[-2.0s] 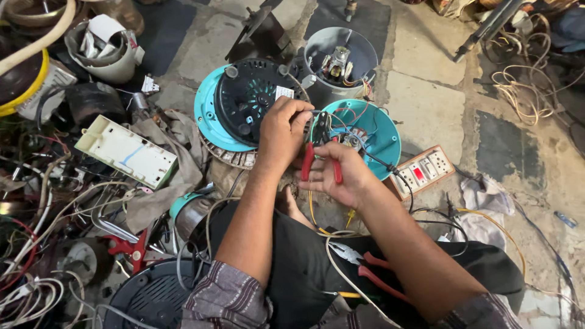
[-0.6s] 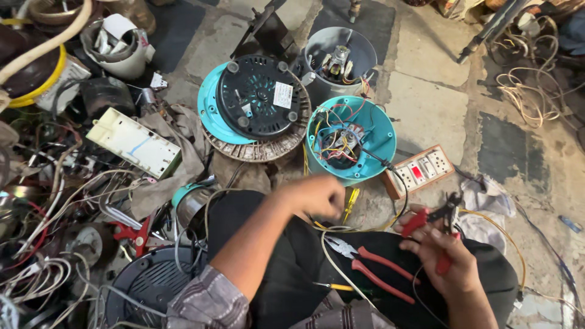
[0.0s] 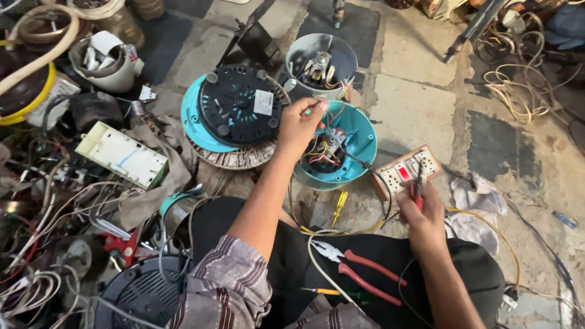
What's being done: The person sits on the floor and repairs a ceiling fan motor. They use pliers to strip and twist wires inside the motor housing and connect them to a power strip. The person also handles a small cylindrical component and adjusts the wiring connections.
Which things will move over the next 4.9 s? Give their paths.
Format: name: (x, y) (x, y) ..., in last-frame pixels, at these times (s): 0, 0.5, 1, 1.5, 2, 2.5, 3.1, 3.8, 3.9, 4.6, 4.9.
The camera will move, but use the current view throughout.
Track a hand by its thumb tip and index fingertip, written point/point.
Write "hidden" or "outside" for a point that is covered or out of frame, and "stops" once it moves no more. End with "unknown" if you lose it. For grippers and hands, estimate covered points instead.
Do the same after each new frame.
red-handled wire stripper: (419, 187) (357, 128) (355, 133) (355, 134) (409, 122) (340, 284) (316, 235) (328, 241) (330, 238) (387, 247) (413, 205)
thin motor lead wires: (324, 109) (334, 118) (333, 120) (332, 123) (329, 128) (314, 117) (315, 116) (317, 119) (314, 119) (312, 119) (307, 122)
left hand: (324, 107)/(325, 108) (330, 123)/(332, 121) (330, 126)/(333, 122) (344, 138)/(332, 125) (335, 129)/(316, 133) (309, 122)/(305, 118) (310, 127)/(313, 115) (313, 124)/(312, 121) (312, 124)/(308, 119) (310, 126)/(307, 112) (399, 220)/(401, 178)
right hand: (400, 196)/(405, 190) (353, 146)/(359, 111) (354, 147)/(361, 122) (349, 150)/(363, 132) (398, 122)/(397, 116) (336, 298)/(339, 262) (316, 250)/(324, 218) (325, 255)/(326, 232) (328, 251)/(330, 227) (405, 235)/(405, 227) (438, 190)/(462, 172)

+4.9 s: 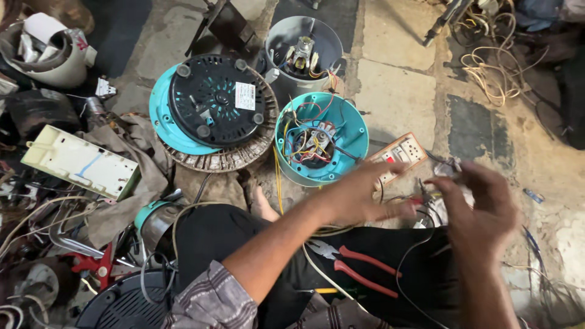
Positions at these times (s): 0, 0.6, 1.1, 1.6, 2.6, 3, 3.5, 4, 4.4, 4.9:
red-handled wire stripper: (416, 200) (383, 157) (401, 136) (344, 117) (325, 103) (330, 117) (328, 121) (498, 82) (341, 275) (315, 237)
thin motor lead wires: (298, 111) (298, 111) (299, 111) (300, 111) (299, 112) (300, 111) (299, 111) (295, 111) (286, 115) (296, 114)
left hand: (402, 217)/(400, 171) (383, 193)/(390, 189) (316, 119)/(304, 94) (299, 119)/(291, 107) (296, 120)/(295, 111) (298, 116)/(293, 111) (295, 115)/(291, 110) (293, 115)/(288, 113) (296, 122)/(273, 117) (293, 119)/(291, 112)
right hand: (441, 184)/(466, 165) (358, 166)/(413, 112) (379, 150)/(392, 135) (346, 130)/(340, 94) (336, 106)/(314, 85) (329, 133)/(329, 103) (323, 135)/(331, 111) (501, 52)/(500, 51) (333, 286)/(339, 248) (328, 129)/(323, 104)

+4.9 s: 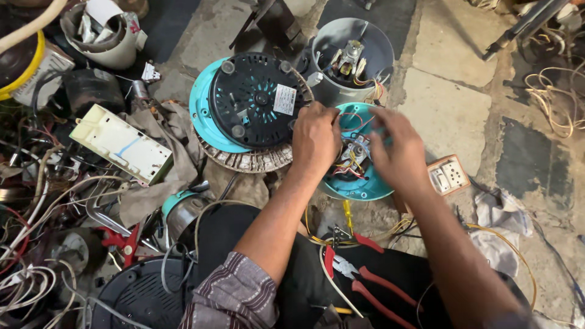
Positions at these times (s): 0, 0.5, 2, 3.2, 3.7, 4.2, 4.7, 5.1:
right hand: (374, 137)/(373, 110) (353, 115)/(352, 109) (347, 118)/(352, 114) (354, 112)/(360, 112) (349, 115)/(350, 121) (351, 122)/(354, 117) (358, 125)/(349, 115) (354, 116)/(358, 116)

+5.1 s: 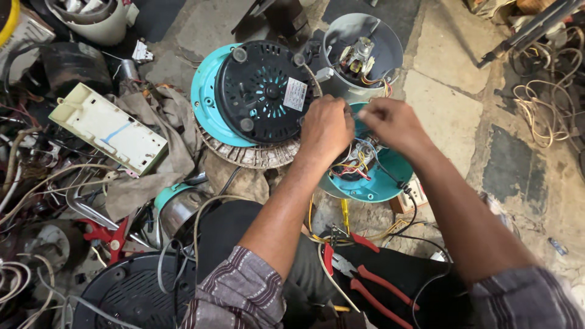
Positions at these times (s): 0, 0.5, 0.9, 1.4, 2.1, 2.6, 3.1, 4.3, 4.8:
thin motor lead wires: (355, 114) (360, 114) (364, 111) (351, 107) (341, 106) (337, 114) (337, 122) stops
left hand: (351, 116)/(345, 113) (358, 114)/(350, 110) (361, 113)/(355, 110) (351, 113)/(349, 107) (336, 100)/(338, 88) (335, 119)/(333, 97) (201, 87)/(174, 69) (370, 123)/(378, 111) (427, 316)/(425, 308)
right hand: (361, 116)/(365, 116) (499, 287)/(503, 284) (496, 288)/(496, 289) (497, 292)/(497, 293) (491, 280)/(491, 282) (477, 263)/(476, 264) (473, 253)/(472, 255) (435, 215)/(439, 219) (446, 224)/(446, 230)

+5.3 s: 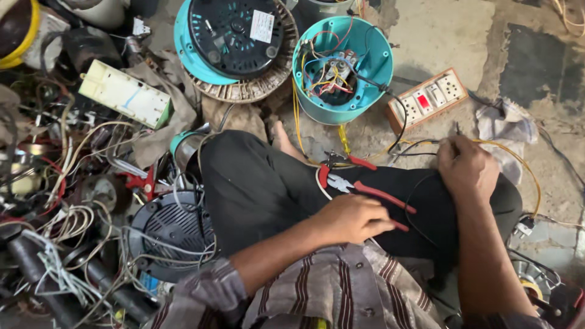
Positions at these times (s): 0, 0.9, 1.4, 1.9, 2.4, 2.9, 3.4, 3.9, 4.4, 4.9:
round black knob: hidden hidden hidden hidden (392, 1) (353, 2) outside outside outside outside
black rotary switch with coloured wires: hidden hidden hidden (345, 19) outside (336, 1) outside outside outside outside
left hand: (390, 233)/(382, 228) (218, 129)/(207, 118) outside outside outside outside outside outside outside outside
right hand: (446, 141)/(451, 142) (414, 143)/(421, 139) (412, 139)/(417, 136) (410, 146)/(415, 145) (419, 142)/(421, 139) (348, 6)/outside outside outside outside outside

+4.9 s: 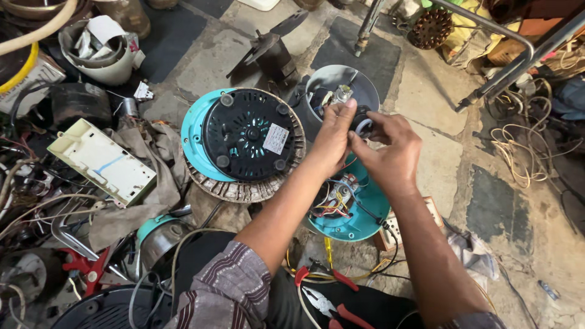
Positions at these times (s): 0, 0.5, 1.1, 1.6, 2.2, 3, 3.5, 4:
teal motor housing: (347, 196) (347, 196) (347, 196) (356, 199) (360, 201) (369, 203) (366, 202) (370, 204)
round black knob: (363, 126) (434, 175) (373, 266) (329, 272) (303, 182) (342, 193) (333, 193) (332, 182)
black rotary switch with coloured wires: (352, 121) (351, 105) (365, 68) stops
left hand: (348, 103)/(351, 107) (349, 86)/(339, 83) (361, 287)/(362, 266) (325, 273)/(322, 263) (310, 179)/(304, 170) (354, 204)/(349, 182) (336, 204)/(337, 180) (332, 188)/(333, 171)
right hand: (353, 136)/(368, 113) (460, 180)/(428, 153) (393, 272)/(372, 255) (364, 235)/(356, 232) (391, 231)/(386, 212) (395, 234)/(389, 220) (394, 232)/(388, 219) (398, 235)/(391, 223)

